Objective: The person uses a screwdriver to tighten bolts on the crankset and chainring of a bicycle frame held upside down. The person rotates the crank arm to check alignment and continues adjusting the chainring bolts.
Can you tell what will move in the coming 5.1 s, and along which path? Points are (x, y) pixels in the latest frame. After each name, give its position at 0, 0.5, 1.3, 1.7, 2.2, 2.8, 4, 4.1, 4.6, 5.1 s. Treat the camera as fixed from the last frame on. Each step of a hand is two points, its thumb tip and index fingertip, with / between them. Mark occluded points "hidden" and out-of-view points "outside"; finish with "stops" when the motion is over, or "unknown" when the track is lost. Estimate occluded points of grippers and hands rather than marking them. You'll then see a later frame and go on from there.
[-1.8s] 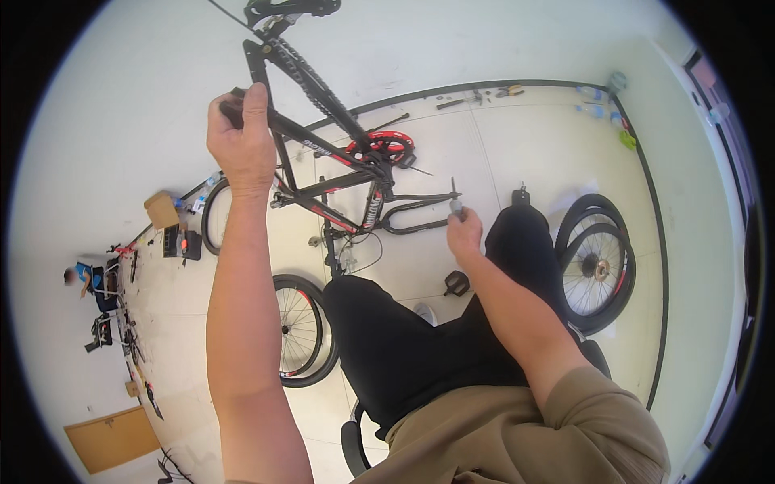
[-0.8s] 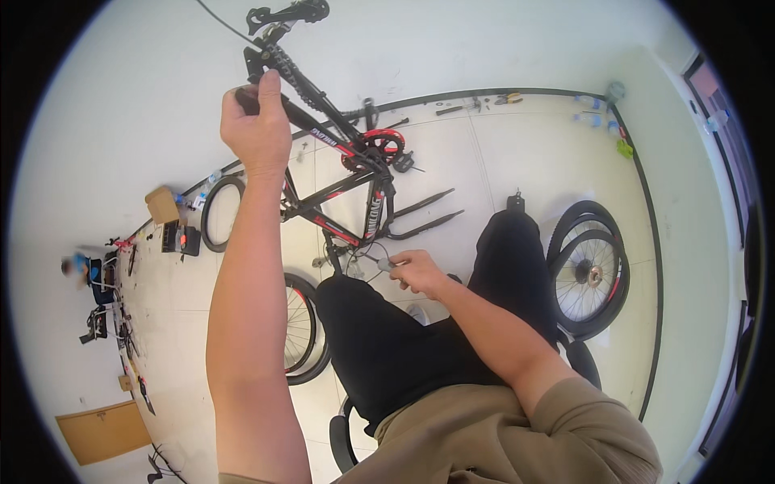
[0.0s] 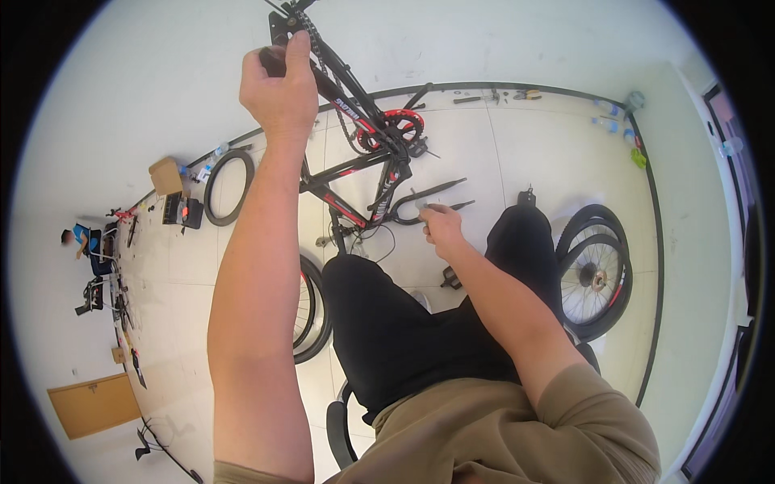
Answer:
black and red bicycle frame: (375, 157) (379, 155) (377, 153) (366, 157) (367, 162) (368, 167) (374, 187) (374, 186) (373, 180) (376, 179)
grey screwdriver: (423, 208) (404, 245) (432, 216) (439, 221) (448, 221) (457, 218) (462, 212) (468, 209) (492, 205) (508, 198)
left hand: (307, 37)/(288, 57) (304, 39)/(288, 62) (310, 46)/(294, 69) (321, 55)/(298, 73) (322, 66)/(301, 81) (320, 71)/(303, 84) (314, 87)/(291, 101) (315, 84)/(290, 100) (312, 68)/(293, 80) (308, 64)/(291, 80)
right hand: (419, 215)/(419, 210) (405, 236)/(397, 230) (440, 217)/(435, 218) (437, 222)/(436, 227) (444, 226)/(443, 229) (440, 223)/(443, 228) (444, 219)/(441, 213) (449, 216)/(446, 208) (467, 208)/(465, 198) (484, 197)/(482, 185)

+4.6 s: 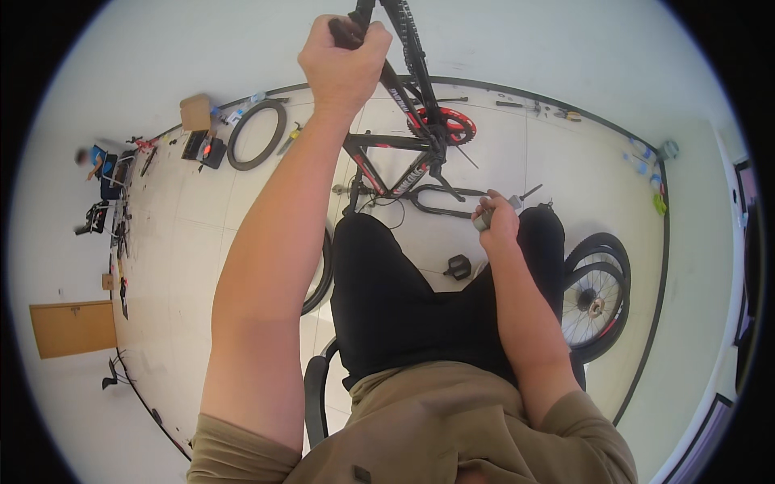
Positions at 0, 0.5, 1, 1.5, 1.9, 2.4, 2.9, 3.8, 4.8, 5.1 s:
black and red bicycle frame: (412, 143) (414, 143) (406, 144) (409, 141) (421, 140) (423, 140) (423, 141) (427, 137) (438, 139) (434, 146)
grey screwdriver: (512, 204) (529, 201) (541, 194) (522, 195) (508, 193) (502, 190) stops
left hand: (380, 27)/(359, 34) (376, 23)/(356, 34) (394, 24)/(373, 34) (389, 27)/(366, 32) (370, 26)/(349, 35) (358, 25)/(344, 34) (364, 29)/(347, 35) (378, 69)/(359, 68) (358, 62)/(357, 86) (358, 50)/(356, 71)
right hand: (488, 201)/(488, 191) (508, 194)/(508, 183) (519, 189)/(514, 178) (503, 191)/(497, 183) (490, 190)/(484, 185) (484, 186)/(479, 183) (481, 183)/(476, 181) (478, 194)/(476, 193) (481, 187)/(479, 187) (481, 185)/(478, 182)

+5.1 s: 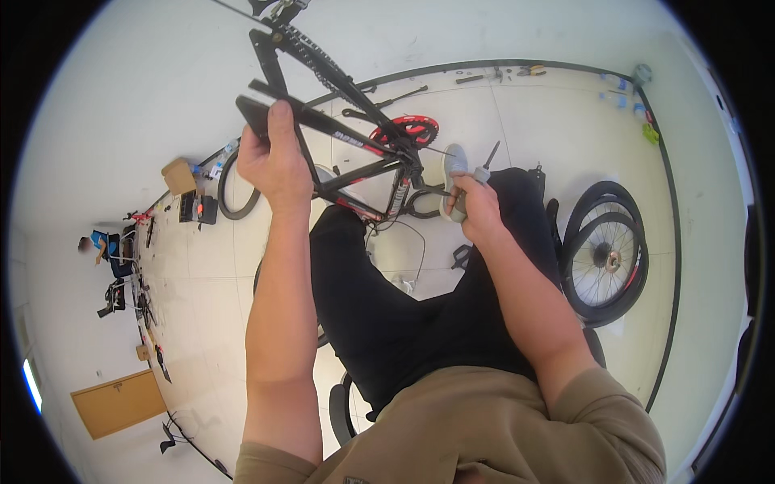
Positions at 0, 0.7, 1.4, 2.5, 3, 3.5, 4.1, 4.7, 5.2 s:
black and red bicycle frame: (383, 166) (385, 166) (394, 170) (403, 197) (414, 193) (418, 190) (421, 188) (412, 186) (415, 186)
grey screwdriver: (480, 177) (480, 181) (445, 169) (456, 154) (409, 129) (389, 112) (390, 130) (379, 138) (379, 138)
left hand: (276, 103)/(285, 121) (275, 106)/(283, 122) (319, 185)/(288, 173) (388, 182)/(386, 176) (391, 178)/(388, 166) (390, 162)/(377, 154) (395, 157)/(391, 157) (386, 160)/(367, 145) (395, 161)/(381, 146)
right hand: (456, 178)/(453, 175) (459, 181)/(457, 182) (427, 180)/(423, 167) (440, 156)/(436, 147) (400, 146)/(404, 140) (377, 128)/(385, 128) (376, 118)/(381, 117) (368, 135)/(379, 136) (368, 136)/(368, 133)

